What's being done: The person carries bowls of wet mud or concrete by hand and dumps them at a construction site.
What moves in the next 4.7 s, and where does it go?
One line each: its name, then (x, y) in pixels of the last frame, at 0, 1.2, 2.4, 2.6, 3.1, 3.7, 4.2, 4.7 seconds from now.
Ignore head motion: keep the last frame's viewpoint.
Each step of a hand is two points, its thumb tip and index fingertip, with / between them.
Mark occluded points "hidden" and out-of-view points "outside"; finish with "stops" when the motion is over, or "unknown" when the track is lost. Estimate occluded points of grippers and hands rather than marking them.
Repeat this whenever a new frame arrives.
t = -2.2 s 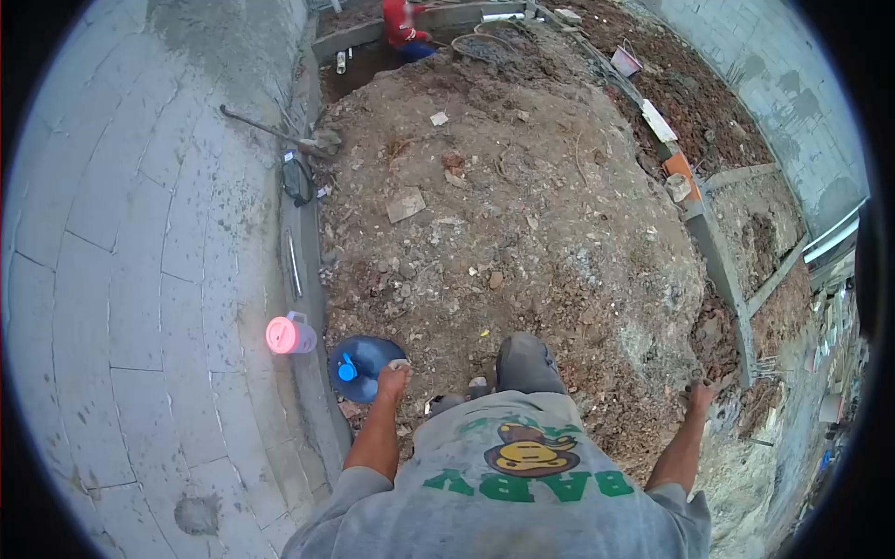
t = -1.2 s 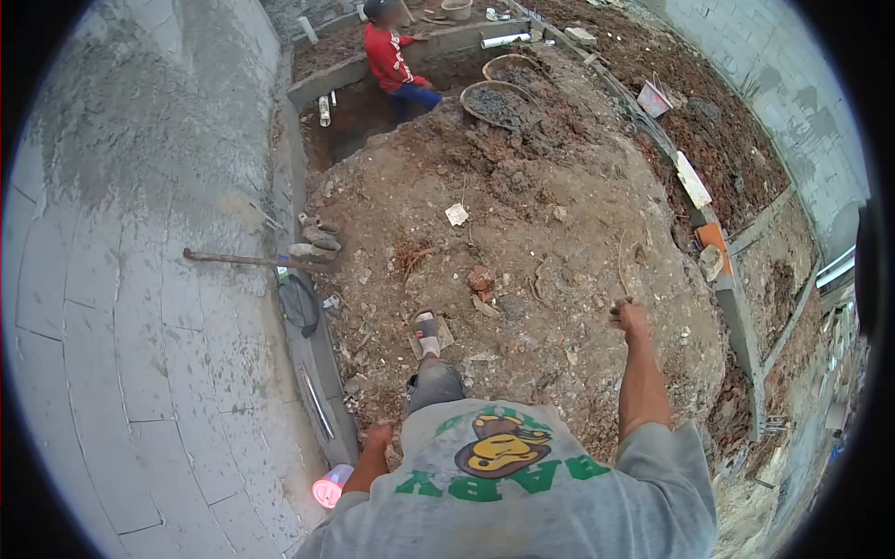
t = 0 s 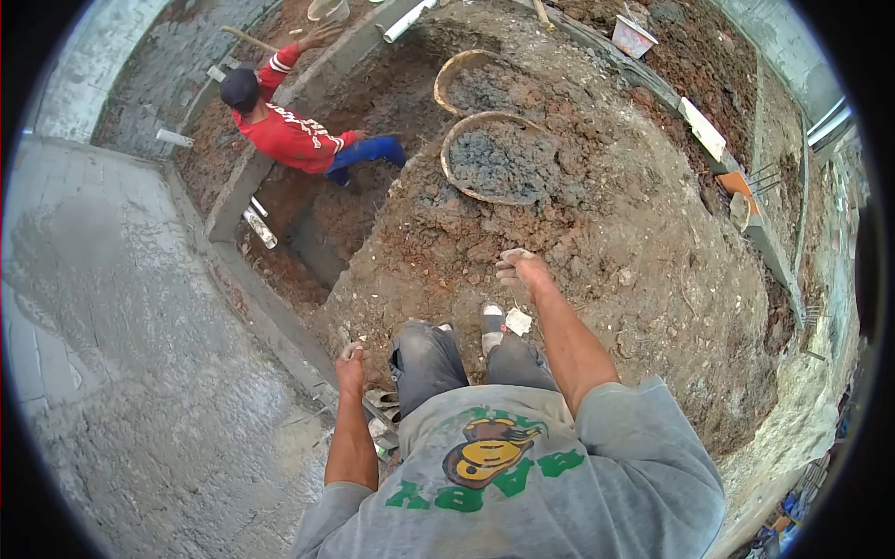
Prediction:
dark gray scoop-shaped mud basket: (501, 159) (497, 161) (508, 227) (508, 228) (507, 235) (549, 311) (672, 456) (719, 506)
left hand: (361, 350)/(362, 345) (356, 275)/(355, 277) (453, 190)/(447, 187) (476, 189)/(469, 186) (479, 196)/(473, 200) (534, 268)/(521, 263) (692, 417)/(681, 402) (739, 486)/(731, 468)
right hand: (510, 257)/(504, 257) (483, 193)/(485, 193) (532, 274)/(530, 272) (533, 276)/(531, 273) (528, 275)/(527, 274) (574, 343)/(569, 344) (660, 494)/(656, 495) (680, 541)/(678, 541)

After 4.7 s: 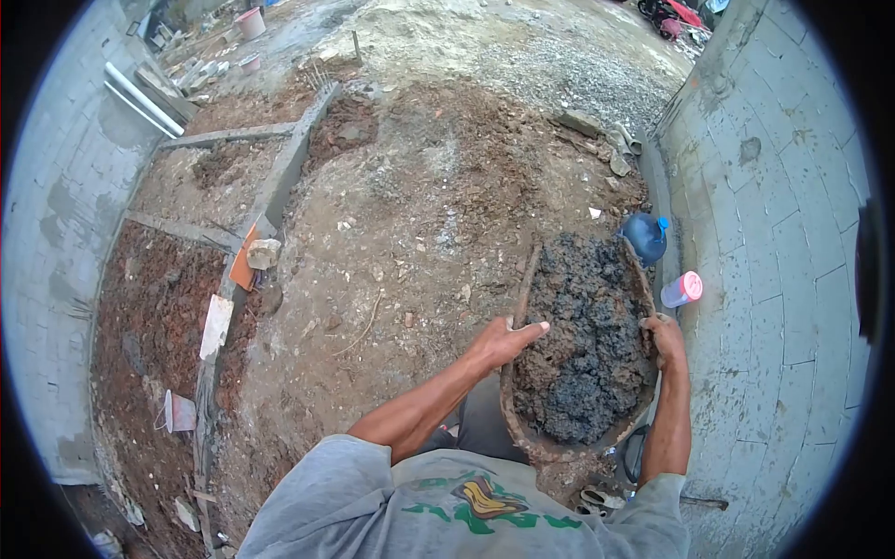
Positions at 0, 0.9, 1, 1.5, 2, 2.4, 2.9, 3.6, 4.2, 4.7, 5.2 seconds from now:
dark gray scoop-shaped mud basket: (580, 347) (568, 145) (561, 129) (498, 140) (508, 123) (541, 117) (547, 134) (511, 20) (475, 56) (518, 78) (556, 119)
left hand: (543, 329)/(519, 329) (531, 74)/(527, 93) (512, 74)/(511, 90) (348, 166)/(345, 172) (409, 135)/(408, 139) (388, 155)/(387, 159) (416, 137)/(414, 144) (397, 140)/(397, 146) (393, 142)/(394, 148) (413, 149)/(410, 159) (511, 237)/(511, 259)
right hand: (644, 324)/(643, 327) (589, 84)/(592, 90) (568, 61)/(572, 66) (465, 118)/(471, 117) (495, 103)/(498, 103) (540, 86)/(542, 85) (561, 89)/(561, 91) (497, 43)/(500, 41) (480, 34)/(482, 33) (533, 53)/(535, 54) (560, 96)/(563, 97)

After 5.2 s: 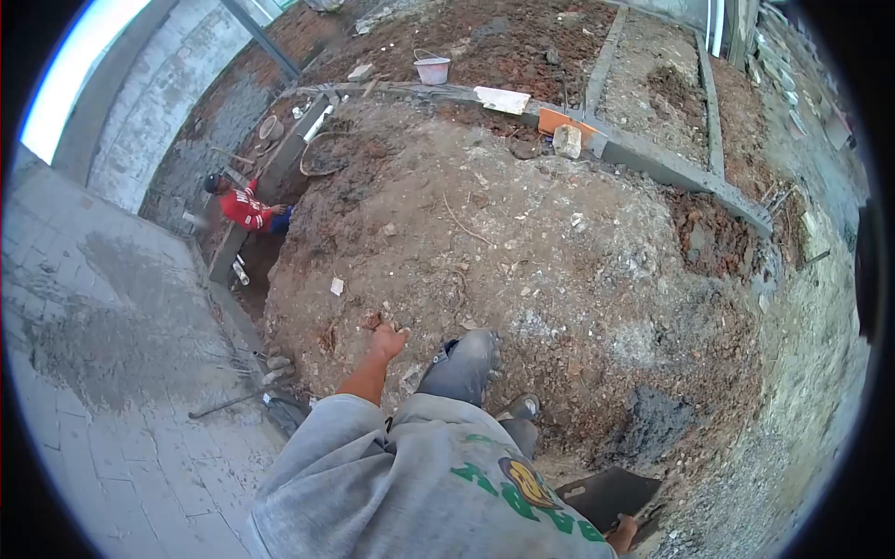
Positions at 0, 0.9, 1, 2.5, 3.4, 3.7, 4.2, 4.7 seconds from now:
dark gray scoop-shaped mud basket: (608, 500) (620, 297) (615, 288) (346, 189) (305, 202) stops
left hand: (406, 330)/(393, 325) (306, 344)/(308, 351) (293, 342)/(297, 349) (255, 283)/(256, 293) (239, 227)/(240, 231) (242, 200)/(243, 204) (275, 197)/(275, 203) (312, 127)/(312, 134)
right hand: (620, 515)/(616, 519) (639, 298)/(636, 308) (630, 279)/(627, 290) (314, 160)/(316, 163) (322, 174)/(324, 179) (354, 197)/(356, 203) (437, 194)/(440, 200) (424, 54)/(434, 53)

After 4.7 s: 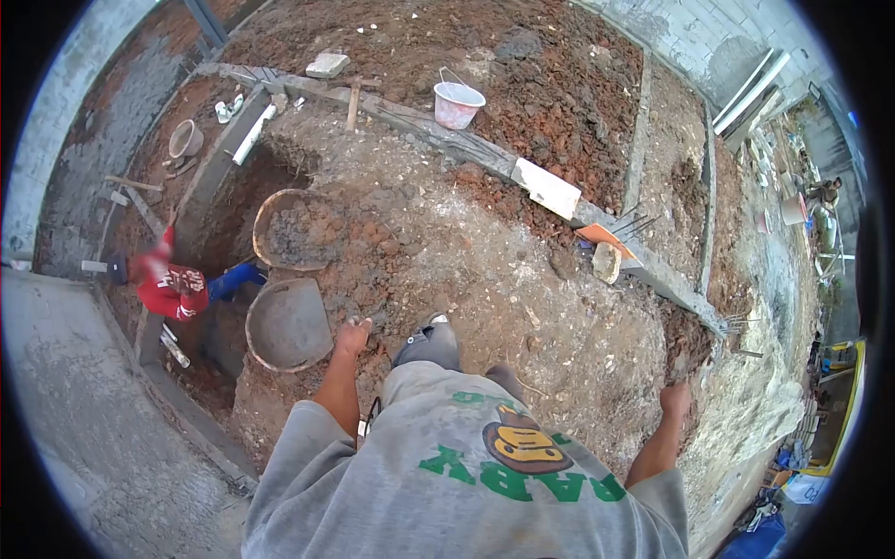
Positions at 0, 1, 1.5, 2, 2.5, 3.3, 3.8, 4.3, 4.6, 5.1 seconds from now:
left hand: (365, 320)/(361, 323) (413, 227)/(405, 241) (395, 209)/(394, 231) (340, 222)/(345, 224) (358, 167)/(362, 170) (394, 146)/(397, 148) (305, 180)/(307, 176) (305, 200)/(305, 198) stops
right hand: (669, 379)/(677, 381) (580, 104)/(579, 107) (482, 43)/(486, 45) (393, 64)/(393, 65) (303, 59)/(304, 60) (271, 126)/(269, 126) (259, 223)/(256, 227) (292, 272)/(287, 281) stops

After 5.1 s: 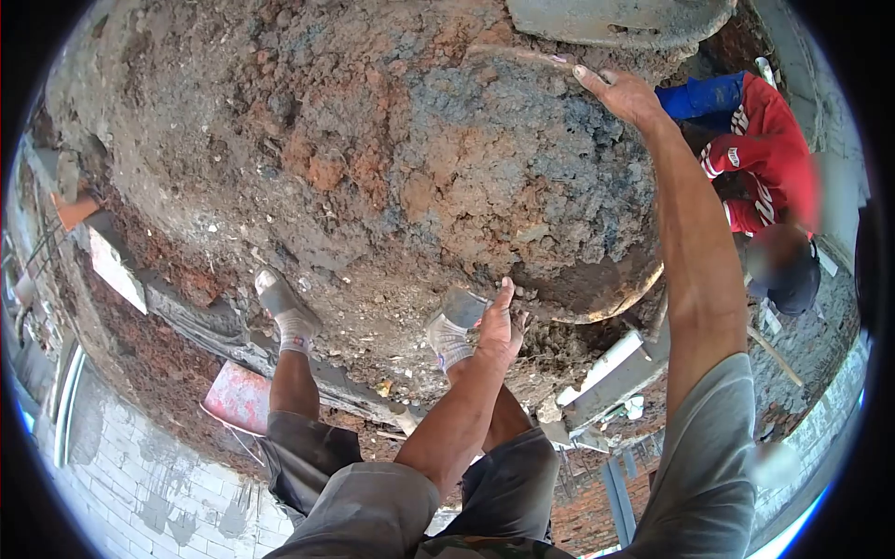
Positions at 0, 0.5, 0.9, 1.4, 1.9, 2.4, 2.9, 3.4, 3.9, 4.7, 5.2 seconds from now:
orange scoop-shaped mud basket: (534, 184) (496, 302) (231, 418) hidden hidden hidden hidden hidden hidden hidden hidden
left hand: (508, 279)/(512, 287) (395, 355)/(397, 350) (110, 454)/(150, 433) unknown
right hand: (576, 77)/(607, 73) (585, 228)/(611, 235) (109, 448)/(250, 410) unknown

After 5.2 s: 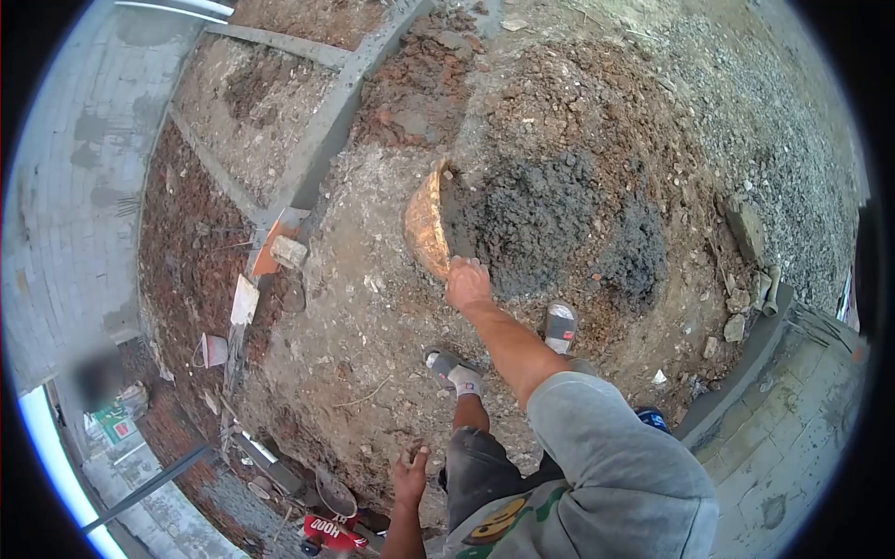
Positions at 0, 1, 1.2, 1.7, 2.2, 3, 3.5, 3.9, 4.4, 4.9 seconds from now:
orange scoop-shaped mud basket: (436, 221) (241, 247) (193, 204) (418, 176) (430, 204) (322, 282) (262, 306) (226, 333) (215, 398) (245, 442)
left hand: (427, 450)/(424, 443) (313, 448)/(318, 449) (291, 429)/(297, 427) (417, 436)/(417, 434) (403, 464)/(404, 462) (330, 522)/(339, 520) (300, 506)/(310, 507) (300, 495)/(307, 494) (288, 527)/(292, 526) (270, 494)/(274, 493)
right hand: (453, 279)/(462, 266) (170, 239)/(172, 247) (95, 175)/(105, 196) (443, 234)/(452, 229) (432, 193)/(441, 191) (285, 263)/(289, 268) (238, 316)/(243, 301) (200, 350)/(202, 342) (197, 419)/(197, 413) (228, 455)/(228, 449)

